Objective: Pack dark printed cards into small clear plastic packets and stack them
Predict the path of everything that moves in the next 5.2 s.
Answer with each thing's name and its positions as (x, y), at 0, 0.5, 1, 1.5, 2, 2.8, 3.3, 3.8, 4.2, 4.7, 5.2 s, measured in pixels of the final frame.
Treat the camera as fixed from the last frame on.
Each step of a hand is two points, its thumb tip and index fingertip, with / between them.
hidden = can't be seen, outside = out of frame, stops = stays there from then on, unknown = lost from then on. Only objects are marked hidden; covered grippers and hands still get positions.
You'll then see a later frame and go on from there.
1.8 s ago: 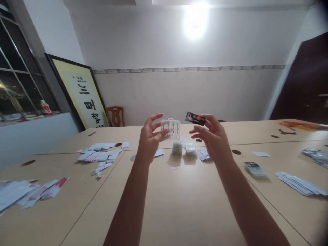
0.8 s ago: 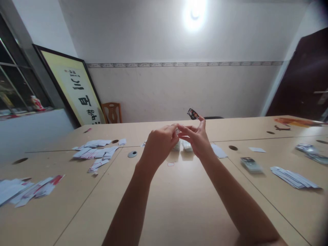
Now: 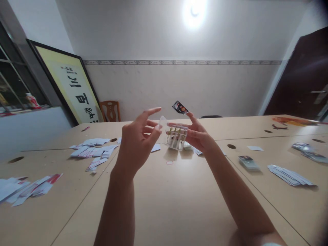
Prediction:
clear plastic box: (175, 137) (186, 138) (183, 137) (175, 138) (175, 137) (181, 130) (185, 134) (190, 134) (191, 137) (194, 141) (195, 141)
dark printed label: (180, 107) (185, 106) (189, 104) (188, 108) (195, 107) (202, 111) (193, 127) (194, 131) (196, 132) (200, 134) (200, 134)
left hand: (162, 127)/(161, 110) (181, 135)/(170, 130) (189, 134)/(179, 126) (180, 131)/(175, 128) (178, 133)/(174, 120) (182, 131)/(175, 123) (181, 126)/(181, 123) (184, 126)/(184, 125) (185, 128)/(185, 125) (189, 130)/(183, 127) (190, 131)/(184, 130)
right hand: (189, 131)/(182, 111) (197, 131)/(188, 109) (190, 122)/(191, 110) (181, 132)/(191, 108) (184, 129)/(200, 105) (200, 113)/(204, 111) (191, 124)/(195, 126) (191, 126)/(194, 131) (194, 127)/(197, 131) (197, 128)/(202, 134) (197, 129)/(203, 134)

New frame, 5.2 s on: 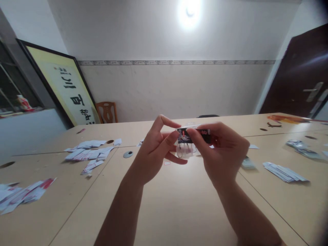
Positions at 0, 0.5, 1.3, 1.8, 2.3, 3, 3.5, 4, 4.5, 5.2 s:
clear plastic box: (188, 142) (187, 143) (186, 143) (185, 141) (184, 140) (181, 137) (177, 133) (178, 133) (178, 134) (178, 137)
dark printed label: (194, 135) (193, 136) (192, 136) (190, 135) (189, 133) (184, 131) (180, 129) (180, 130) (179, 130) (178, 130)
left hand: (183, 132)/(178, 131) (182, 132)/(177, 131) (182, 131)/(175, 132) (181, 131)/(173, 133) (184, 136)/(174, 132) (181, 132)/(172, 131) (176, 129)/(170, 131) (179, 129)/(174, 133) (177, 128)/(170, 131) (172, 127)/(163, 128)
right hand: (190, 130)/(196, 135) (190, 130)/(195, 136) (189, 131)/(194, 135) (186, 129)/(190, 134) (186, 129)/(190, 134) (185, 126)/(185, 131) (186, 123)/(180, 131) (185, 123)/(186, 135) (181, 123)/(186, 131) (185, 127)/(188, 133)

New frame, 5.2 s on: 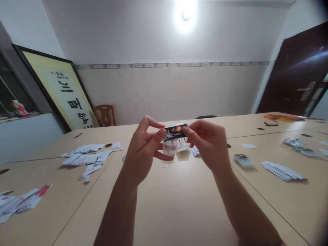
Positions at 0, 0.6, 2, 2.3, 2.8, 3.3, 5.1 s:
clear plastic box: (176, 139) (178, 141) (178, 141) (179, 142) (176, 137) (170, 130) (242, 156)
dark printed label: (176, 132) (178, 133) (178, 132) (178, 133) (175, 128) (169, 123) (240, 153)
left hand: (169, 130)/(161, 131) (174, 132)/(163, 133) (171, 131)/(162, 132) (171, 131)/(162, 132) (171, 138)/(161, 128) (170, 130)/(160, 124) (132, 125)/(130, 122)
right hand: (183, 129)/(186, 135) (185, 129)/(188, 137) (184, 129)/(190, 141) (189, 124)/(195, 144) (187, 134)/(182, 137) (169, 141)/(182, 111) (236, 155)/(249, 146)

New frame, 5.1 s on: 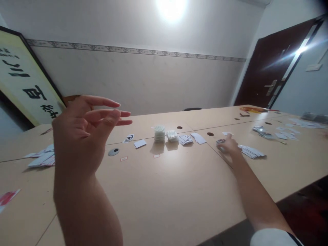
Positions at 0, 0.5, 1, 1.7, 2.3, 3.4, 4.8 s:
dark printed label: (140, 143) (140, 143) (140, 143) (142, 144) (141, 141) (161, 143) (162, 149)
white backing paper with dark border: (140, 143) (140, 143) (140, 143) (142, 144) (141, 141) (161, 143) (162, 149)
left hand: (122, 113)/(119, 110) (103, 111)/(100, 108) unknown
right hand: (217, 142)/(227, 134) (193, 136)/(198, 127) (181, 140)/(180, 135) (182, 140)/(181, 136) (173, 141)/(172, 140) (164, 146)/(164, 147) (164, 147)/(162, 148)

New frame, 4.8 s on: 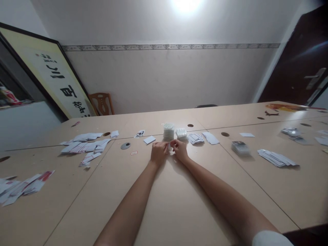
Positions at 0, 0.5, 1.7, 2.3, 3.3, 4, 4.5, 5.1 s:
dark printed label: (170, 146) (169, 145) (168, 143) (168, 142) (168, 141) (167, 142) (164, 142) (161, 140)
left hand: (167, 145)/(170, 145) (168, 144)/(170, 146) (167, 144)/(168, 145) (167, 144)/(167, 145) (167, 143)/(167, 143) (164, 143)/(165, 143) (161, 142)/(162, 141) (157, 141)/(158, 141)

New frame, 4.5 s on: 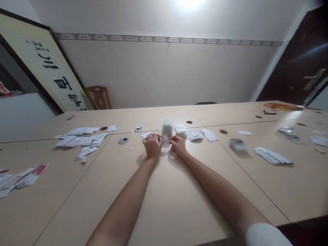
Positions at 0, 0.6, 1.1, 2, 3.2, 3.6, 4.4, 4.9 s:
dark printed label: (162, 138) (159, 136) (158, 136) (156, 135) (169, 136) (171, 137) (178, 121) (179, 120)
white backing paper with dark border: (165, 139) (166, 139) (169, 138) (192, 131) (196, 135) stops
left hand: (159, 138)/(160, 137) (155, 137)/(156, 137) (153, 137)/(153, 136) (154, 137)/(155, 136) (167, 140)/(169, 140) (170, 141)/(171, 141) (161, 140)/(164, 137) (161, 140)/(164, 138)
right hand: (170, 141)/(170, 142) (173, 140)/(172, 140) (175, 138)/(176, 140) (192, 137)/(195, 136) (171, 135)/(169, 139) (171, 137)/(172, 138) (184, 138)/(181, 123) (185, 137)/(182, 122)

